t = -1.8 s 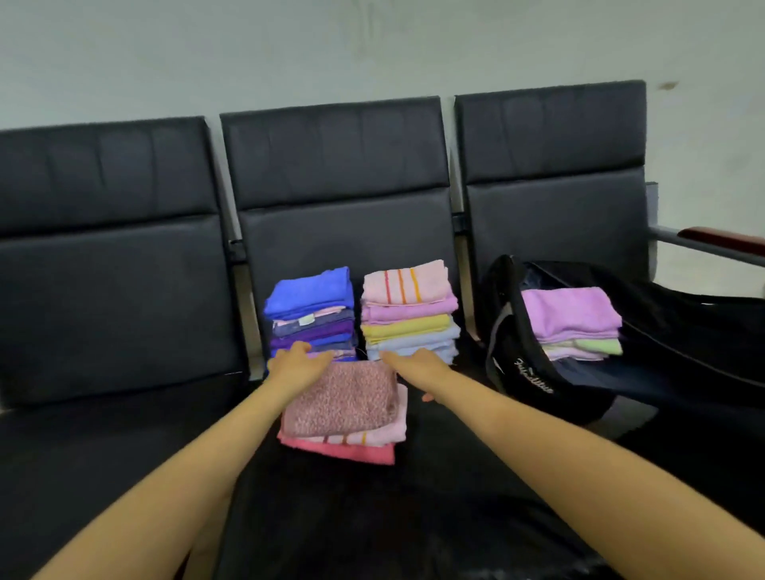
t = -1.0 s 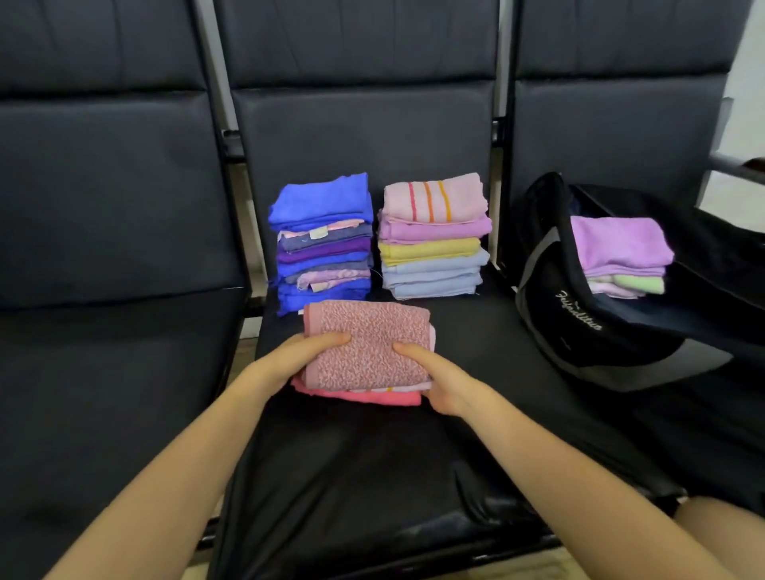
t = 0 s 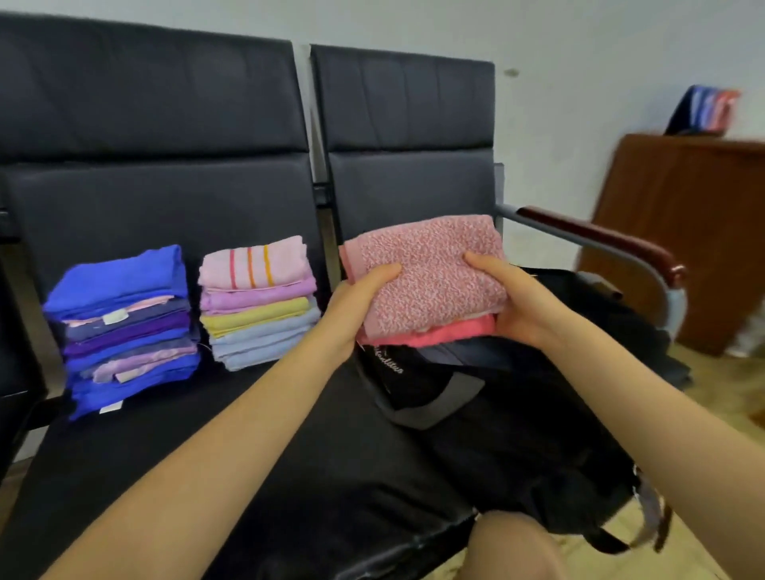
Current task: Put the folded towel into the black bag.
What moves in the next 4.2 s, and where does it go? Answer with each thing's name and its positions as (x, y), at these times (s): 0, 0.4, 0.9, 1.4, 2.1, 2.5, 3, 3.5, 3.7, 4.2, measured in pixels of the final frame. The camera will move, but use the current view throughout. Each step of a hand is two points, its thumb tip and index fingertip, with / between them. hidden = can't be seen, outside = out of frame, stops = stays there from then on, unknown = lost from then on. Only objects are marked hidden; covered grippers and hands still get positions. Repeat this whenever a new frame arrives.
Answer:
speckled pink towel stack: (427, 280) (470, 335) (436, 322) (443, 321) stops
left hand: (402, 269)/(390, 268) (447, 309)/(429, 323) (409, 306)/(399, 322) (414, 304)/(399, 316) (204, 289)/(211, 286) (233, 276)/(236, 274) (217, 302)/(231, 289) (217, 303)/(227, 289) (217, 307)/(227, 293) (210, 312)/(220, 296)
right hand: (460, 259)/(451, 262) (486, 313)/(486, 323) (451, 304)/(455, 310) (469, 290)/(487, 301) (306, 263)/(307, 274) (289, 248)/(282, 274) (234, 214)/(251, 259) (250, 260)/(275, 260) (247, 241)/(262, 253) (241, 276)/(272, 281)

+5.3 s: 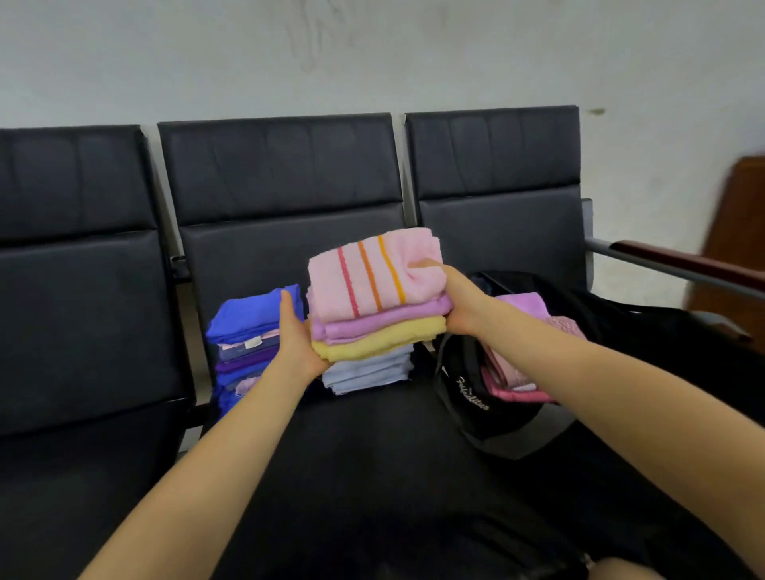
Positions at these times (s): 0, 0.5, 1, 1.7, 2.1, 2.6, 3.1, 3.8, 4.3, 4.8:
striped pink, purple and yellow towel stack: (377, 292) (464, 318) (598, 333) (622, 401) (587, 395) (611, 392) stops
light blue towel stack: (368, 371) (368, 371) (368, 371) (368, 371) (368, 371) (368, 371) (365, 356) (358, 386) (416, 333) (579, 341)
left hand: (295, 286)/(347, 296) (435, 306)/(435, 309) (580, 315)/(548, 315) (596, 401)/(582, 400) (574, 387)/(538, 389) (394, 341)/(399, 341) (327, 359)/(316, 355) (315, 383)/(310, 392) (380, 314)/(396, 322) (545, 307)/(531, 314)
right hand: (409, 266)/(396, 278) (495, 273)/(477, 301) (634, 310)/(625, 317) (658, 393)/(666, 404) (621, 389)/(630, 397) (485, 317)/(481, 322) (395, 329)/(410, 340) (368, 363)/(373, 374) (439, 297)/(438, 309) (617, 289)/(612, 307)

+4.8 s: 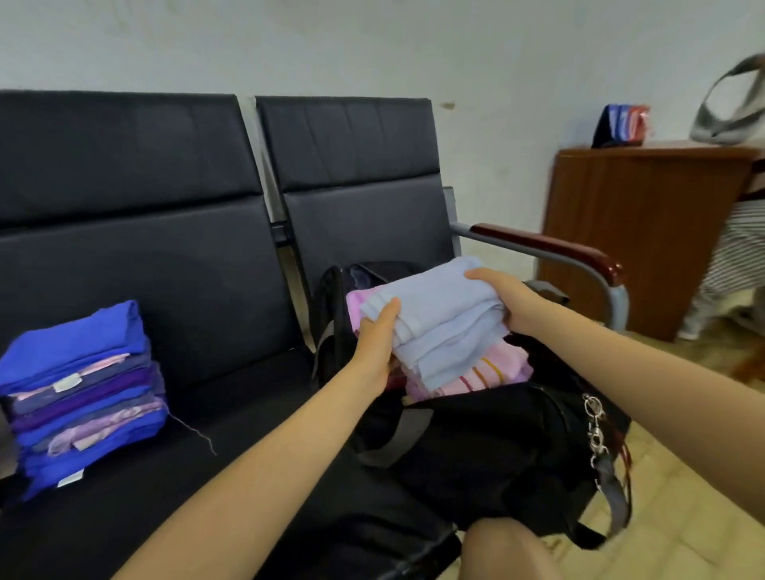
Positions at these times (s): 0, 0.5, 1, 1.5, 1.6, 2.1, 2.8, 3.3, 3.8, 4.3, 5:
light blue towel stack: (440, 322) (482, 350) (460, 346) stops
blue and dark purple towel stack: (75, 361) (75, 361) (75, 361) (75, 361) (75, 361) (80, 354) (73, 357) (94, 305) (258, 271) (296, 258) (268, 302)
left hand: (400, 295)/(393, 303) (455, 350)/(433, 339) (313, 328)/(310, 332) (16, 358)/(19, 363) (7, 349)/(13, 366) (36, 363)/(42, 366) (18, 367)/(30, 372) outside/(52, 321) (166, 264)/(214, 277) (227, 286)/(283, 294) (169, 298)/(236, 297)
right hand: (460, 270)/(460, 287) (498, 328)/(510, 335) (405, 313)/(395, 312) (169, 341)/(173, 351) (144, 330)/(155, 349) (74, 311)/(98, 334) (52, 348)/(86, 342) (102, 280)/(100, 288) (278, 248)/(271, 251) (317, 234)/(308, 238) (283, 285)/(273, 289)

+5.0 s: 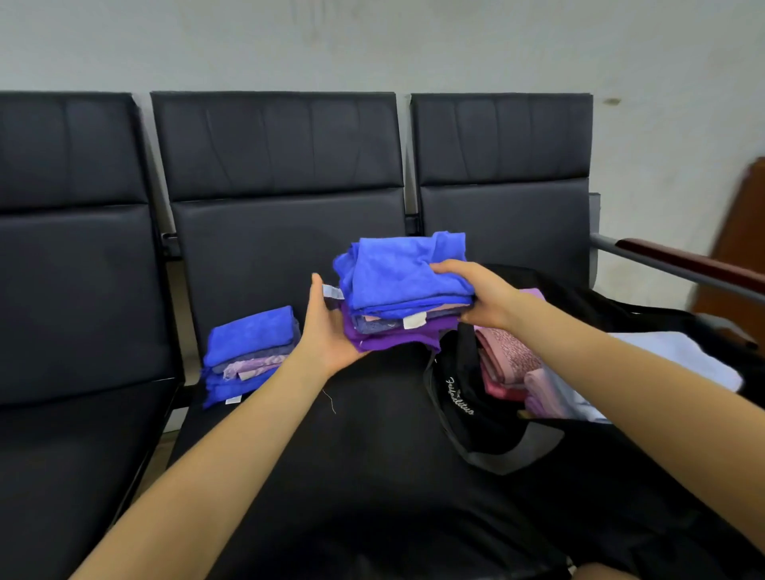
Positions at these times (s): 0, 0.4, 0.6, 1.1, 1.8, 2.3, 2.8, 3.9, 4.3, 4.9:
blue and dark purple towel stack: (403, 288) (450, 284) (492, 278) (542, 319) stops
blue and lilac towel stack: (250, 353) (250, 353) (250, 353) (250, 353) (250, 353) (249, 353) (257, 359) (524, 233) (522, 271) (520, 271)
left hand: (334, 271)/(382, 278) (415, 262)/(438, 269) (465, 240)/(462, 262) (532, 321)/(499, 321) (347, 300)/(348, 301) (223, 348)/(202, 352) (244, 349)/(245, 362) (489, 247)/(487, 243) (498, 297)/(505, 297) (487, 317)/(484, 320)
right hand: (428, 274)/(418, 276) (472, 270)/(464, 274) (508, 263)/(498, 266) (563, 316)/(560, 323) (431, 291)/(428, 296) (296, 327)/(302, 344) (270, 341)/(276, 348) (538, 230)/(536, 230) (535, 282)/(530, 290) (544, 270)/(545, 258)

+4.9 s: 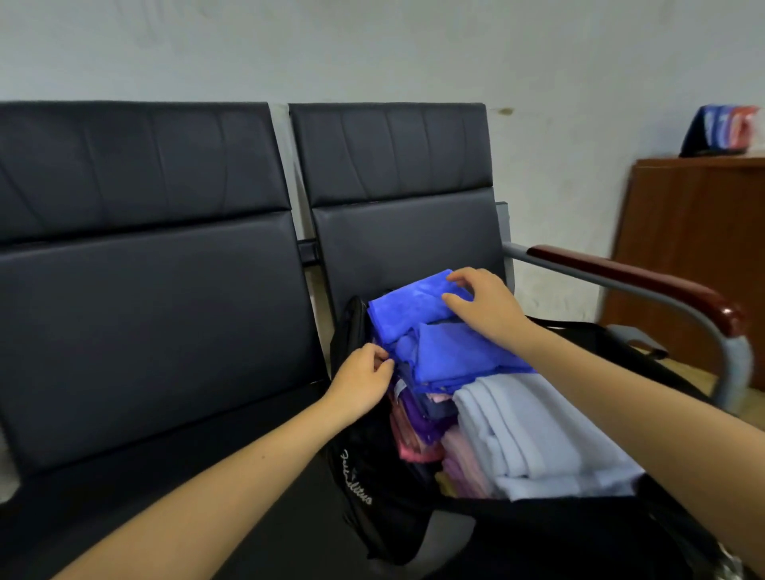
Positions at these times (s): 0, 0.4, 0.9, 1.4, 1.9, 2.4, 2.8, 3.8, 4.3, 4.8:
blue and lilac towel stack: (415, 304) (424, 313) (424, 313) (424, 313) (424, 313) (424, 313) (419, 303) (421, 303) (433, 292) (433, 292)
black duffel bag: (520, 478) (520, 478) (520, 478) (521, 500) (530, 497) (531, 484) (527, 461) (519, 431) (483, 412) (532, 439)
left hand: (390, 359)/(389, 360) (440, 469)/(436, 491) (437, 486)/(422, 505) (446, 413)/(425, 433) (449, 403)/(419, 424) (391, 362)/(377, 384) (364, 345)/(341, 327) (349, 304)/(364, 319) (314, 317)/(333, 329) (379, 314)/(371, 307)
right hand: (447, 296)/(448, 280) (452, 384)/(449, 362) (463, 395)/(458, 383) (463, 401)/(460, 386) (495, 408)/(536, 438) (480, 349)/(476, 370) (433, 321)/(431, 285) (363, 321)/(364, 336) (340, 288)/(356, 293) (440, 296)/(435, 307)

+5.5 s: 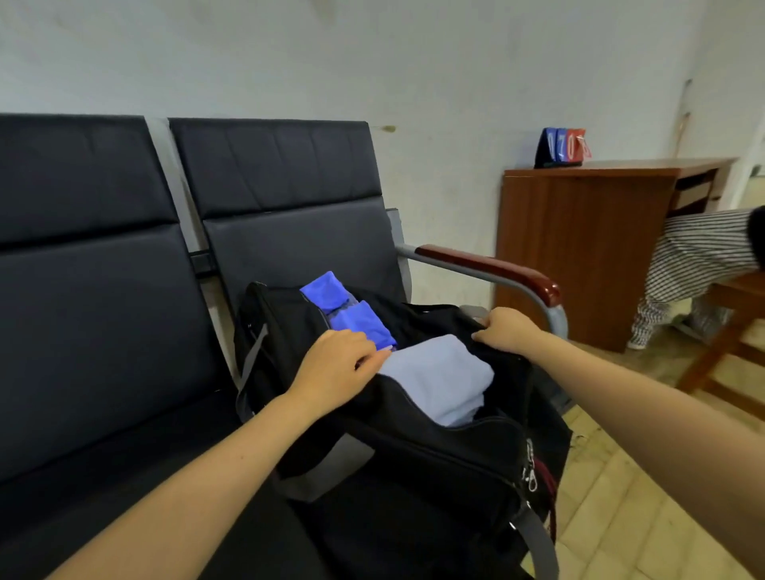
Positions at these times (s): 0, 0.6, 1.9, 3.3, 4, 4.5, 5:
blue and lilac towel stack: (327, 293) (327, 293) (327, 293) (320, 292) (320, 307) (303, 303) (303, 303)
black duffel bag: (406, 425) (403, 418) (398, 404) (401, 409) (408, 388) (406, 398) (390, 426)
left hand: (387, 345)/(354, 368) (405, 332)/(405, 345) (439, 288)/(441, 293) (346, 293)/(346, 287) (339, 291)/(348, 307) (368, 271)/(370, 275) (337, 309)/(343, 318)
right hand: (471, 334)/(486, 346) (461, 320)/(452, 311) (477, 292)/(482, 301) (371, 302)/(394, 282) (376, 250)/(385, 265) (405, 271)/(407, 291) (420, 357)/(429, 334)

